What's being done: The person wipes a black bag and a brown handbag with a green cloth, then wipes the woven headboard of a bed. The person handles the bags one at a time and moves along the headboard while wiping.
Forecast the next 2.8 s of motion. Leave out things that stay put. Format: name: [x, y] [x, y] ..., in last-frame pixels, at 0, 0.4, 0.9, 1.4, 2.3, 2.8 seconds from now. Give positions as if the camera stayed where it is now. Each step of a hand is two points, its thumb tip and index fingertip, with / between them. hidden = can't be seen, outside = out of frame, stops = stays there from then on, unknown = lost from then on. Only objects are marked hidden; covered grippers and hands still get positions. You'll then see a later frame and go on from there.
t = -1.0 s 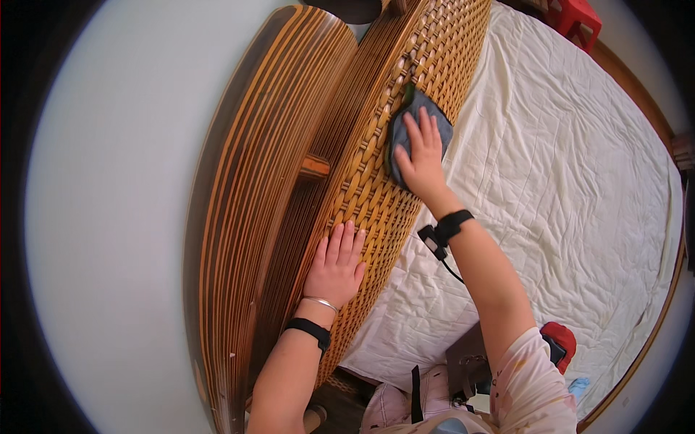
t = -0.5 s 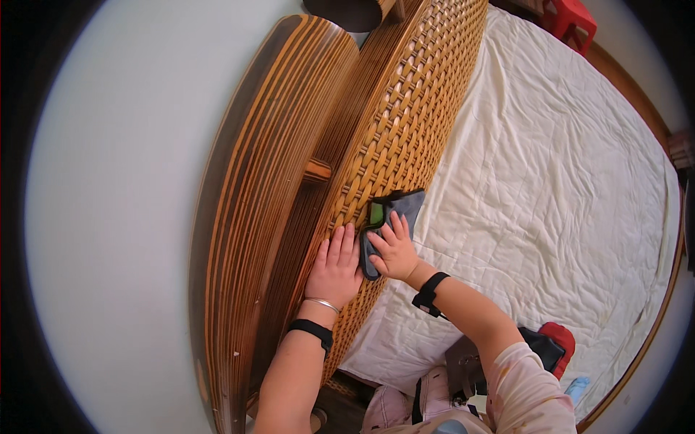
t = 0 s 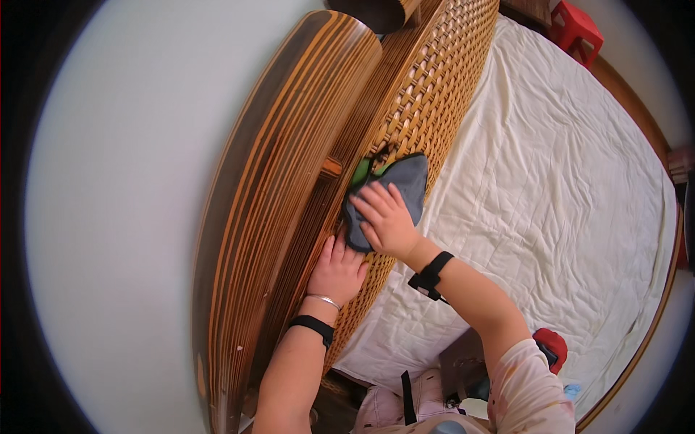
green and gray cleaning cloth: [387, 197] [389, 196] [355, 216] [348, 235] [408, 145] [429, 158]
left hand: [365, 261]/[362, 231] [368, 259]/[364, 231] [366, 260]/[360, 227] [367, 255]/[358, 227] [370, 258]/[369, 225] [380, 252]/[380, 219]
right hand: [364, 215]/[357, 187] [372, 215]/[358, 190] [343, 246]/[313, 231] [336, 259]/[314, 247] [380, 151]/[393, 120] [409, 154]/[413, 137]

